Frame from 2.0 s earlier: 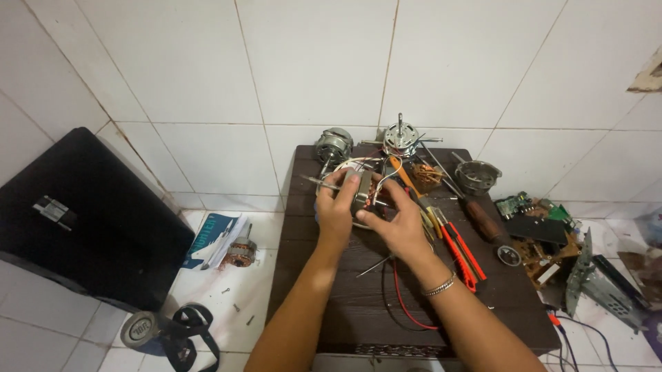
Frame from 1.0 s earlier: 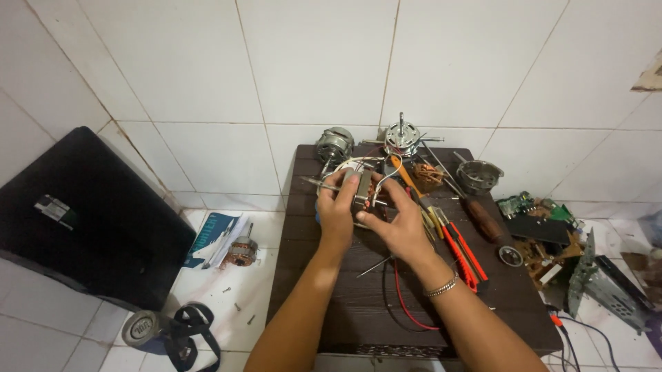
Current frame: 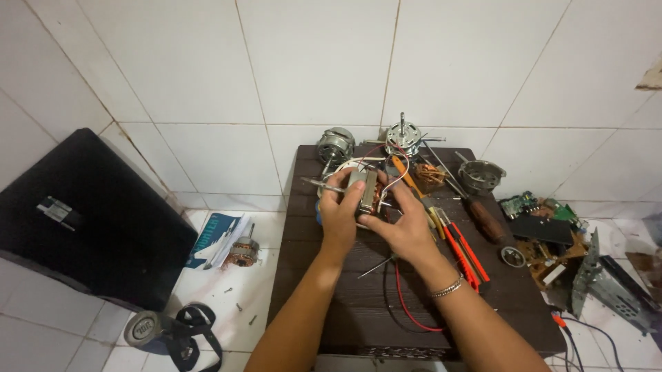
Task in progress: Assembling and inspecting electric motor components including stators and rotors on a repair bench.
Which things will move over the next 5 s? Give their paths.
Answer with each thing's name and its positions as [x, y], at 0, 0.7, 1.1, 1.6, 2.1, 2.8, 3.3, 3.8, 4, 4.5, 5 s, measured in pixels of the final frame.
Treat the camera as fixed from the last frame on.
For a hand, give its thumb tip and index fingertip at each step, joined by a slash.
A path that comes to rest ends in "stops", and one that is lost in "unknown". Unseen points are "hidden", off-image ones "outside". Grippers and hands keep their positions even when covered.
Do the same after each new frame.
fan motor body with copper stator and shaft: [362, 192] [363, 191] [363, 190] [365, 190] [364, 190] [351, 192] [355, 193] [354, 192] [346, 188] [237, 191] [257, 186]
left hand: [366, 188]/[358, 174] [368, 186]/[361, 171] [369, 188]/[359, 173] [370, 189]/[363, 173] [370, 187]/[361, 175] [331, 165]/[355, 175] [341, 163]/[361, 181] [334, 163]/[368, 175] [321, 168]/[350, 175] [207, 196]/[232, 176] [225, 186]/[253, 172]
right hand: [359, 219]/[378, 177] [361, 219]/[377, 175] [361, 219]/[377, 177] [362, 222]/[379, 177] [361, 218]/[378, 173] [379, 195]/[381, 199] [384, 191]/[390, 211] [384, 188]/[387, 207] [376, 195]/[380, 177] [379, 195]/[373, 189] [354, 175]/[356, 177]

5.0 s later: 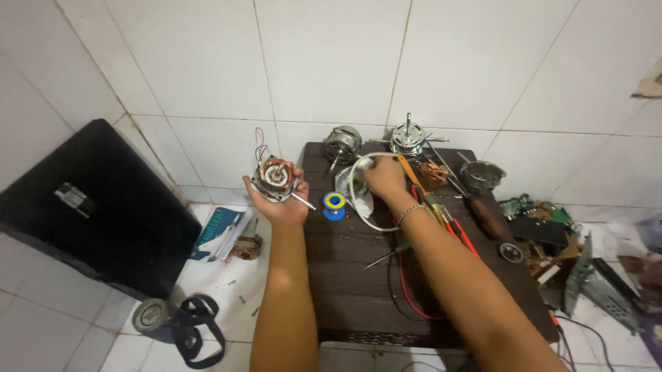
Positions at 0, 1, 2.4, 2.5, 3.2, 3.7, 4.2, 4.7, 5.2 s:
fan motor body with copper stator and shaft: [275, 178] [304, 175] [339, 176] [339, 176] [347, 176] [349, 178] [356, 179] [360, 180] [362, 180]
silver motor end cap: [357, 180] [361, 195] [377, 181] [377, 181] [374, 182] [372, 181] [376, 186] [381, 185] [382, 186]
left hand: [245, 176]/[272, 164] [277, 163]/[312, 159] [327, 171]/[332, 166] [325, 171]/[331, 169] [358, 172]/[336, 161] [351, 167]/[342, 163] [357, 175]/[350, 162] [364, 178]/[357, 162] [364, 179]/[355, 160]
right hand: [366, 172]/[367, 174] [366, 185]/[359, 187] [379, 186]/[383, 155] [382, 186]/[381, 157] [375, 198]/[378, 162] [370, 195]/[379, 156] [363, 205]/[374, 159] [366, 203]/[375, 159] [367, 205]/[377, 154]

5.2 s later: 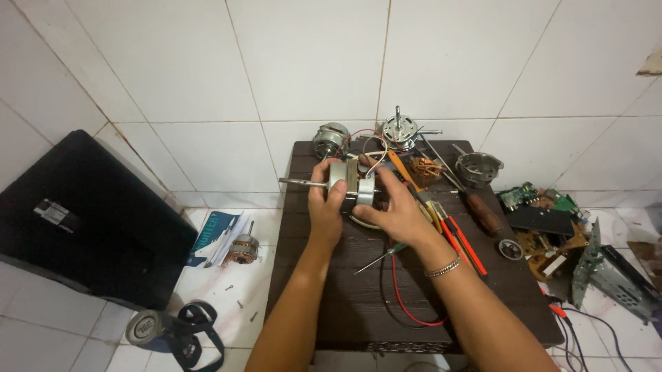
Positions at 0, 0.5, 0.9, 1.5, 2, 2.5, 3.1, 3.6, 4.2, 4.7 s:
fan motor body with copper stator and shaft: [345, 183] [353, 187] [357, 187] [359, 189] [348, 186] [345, 185] [349, 184] [358, 187] stops
silver motor end cap: [365, 189] [374, 196] [378, 197] [380, 199] [369, 193] [365, 190] [369, 192] [377, 195] stops
left hand: [347, 182]/[339, 162] [353, 188]/[348, 166] [357, 192]/[350, 166] [362, 188]/[353, 168] [345, 181]/[339, 169] [345, 177]/[340, 168] [347, 179]/[337, 168] [353, 182]/[346, 172] [359, 180]/[352, 171] [361, 182]/[352, 171]
right hand: [351, 210]/[360, 154] [348, 220]/[356, 164] [354, 216]/[361, 166] [353, 220]/[366, 166] [354, 220]/[361, 163] [353, 217]/[361, 164] [350, 227]/[357, 169] [355, 215]/[364, 163] [360, 206]/[367, 166] [360, 211]/[365, 169]

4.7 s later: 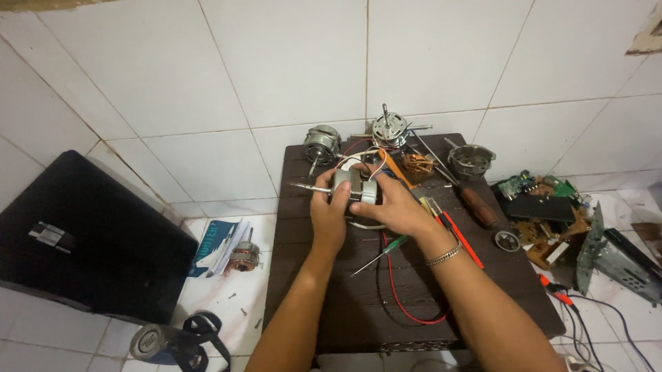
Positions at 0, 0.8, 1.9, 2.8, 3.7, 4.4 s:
fan motor body with copper stator and shaft: [348, 188] [342, 185] [331, 187] [331, 185] stops
silver motor end cap: [369, 192] [364, 189] [350, 185] [352, 182] [350, 182] [360, 184]
left hand: [349, 184]/[340, 173] [343, 184]/[335, 170] [326, 164]/[339, 176] [327, 166]/[338, 181] [327, 170]/[327, 173] [338, 181]/[324, 167]
right hand: [349, 213]/[352, 170] [346, 212]/[353, 168] [342, 203]/[353, 159] [342, 212]/[351, 154] [342, 206]/[352, 156] [350, 218]/[363, 164]

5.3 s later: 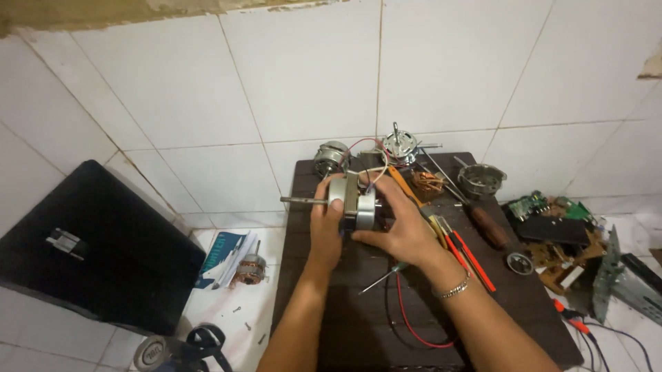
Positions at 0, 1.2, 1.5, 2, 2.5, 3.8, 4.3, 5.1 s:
fan motor body with copper stator and shaft: [345, 200] [355, 201] [351, 203] [334, 193] [372, 185] [328, 186] [291, 183] [316, 208]
silver motor end cap: [365, 208] [372, 201] [366, 202] [353, 181] hidden [312, 183] [273, 184] [300, 208]
left hand: [345, 199]/[343, 174] [365, 181]/[362, 186] [350, 171]/[356, 188] [364, 194]/[314, 177] [376, 204]/[347, 173] [346, 195]/[304, 184] [306, 184]/[274, 188] [327, 218]/[292, 212]
right hand: [351, 236]/[362, 178] [377, 189]/[374, 180] [368, 206]/[370, 178] [371, 193]/[362, 179] [380, 185]/[381, 161] [363, 199]/[367, 200] [348, 212]/[363, 177] [350, 211]/[353, 216]

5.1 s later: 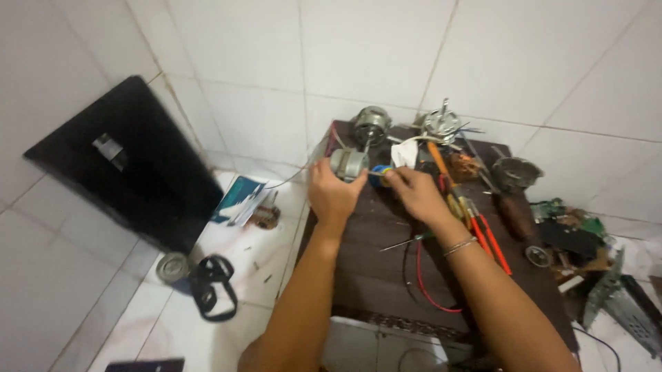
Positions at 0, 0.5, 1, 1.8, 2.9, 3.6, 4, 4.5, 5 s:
fan motor body with copper stator and shaft: [352, 164] [356, 169] [361, 171] [365, 169] [365, 169] [366, 166] [366, 167] stops
silver motor end cap: [337, 161] [341, 166] [344, 168] [350, 165] stops
small metal screw: [257, 266] [257, 266] [257, 258] [258, 244] hidden [357, 173] [356, 174] [354, 169] [351, 163]
left hand: [362, 176]/[331, 162] [367, 178]/[333, 167] [256, 196]/[261, 195] [252, 233]/[251, 234] [376, 174]/[368, 193] [353, 166]/[350, 178] [354, 166]/[354, 179] [353, 166]/[353, 179] [342, 164]/[343, 169]
right hand: [386, 173]/[386, 179] [392, 174]/[401, 199] [396, 178]/[398, 187] [404, 169]/[403, 162] [380, 184]/[375, 181] [363, 177]/[365, 179] [359, 181]/[364, 172] [360, 178]/[364, 175] [369, 174]/[367, 172]

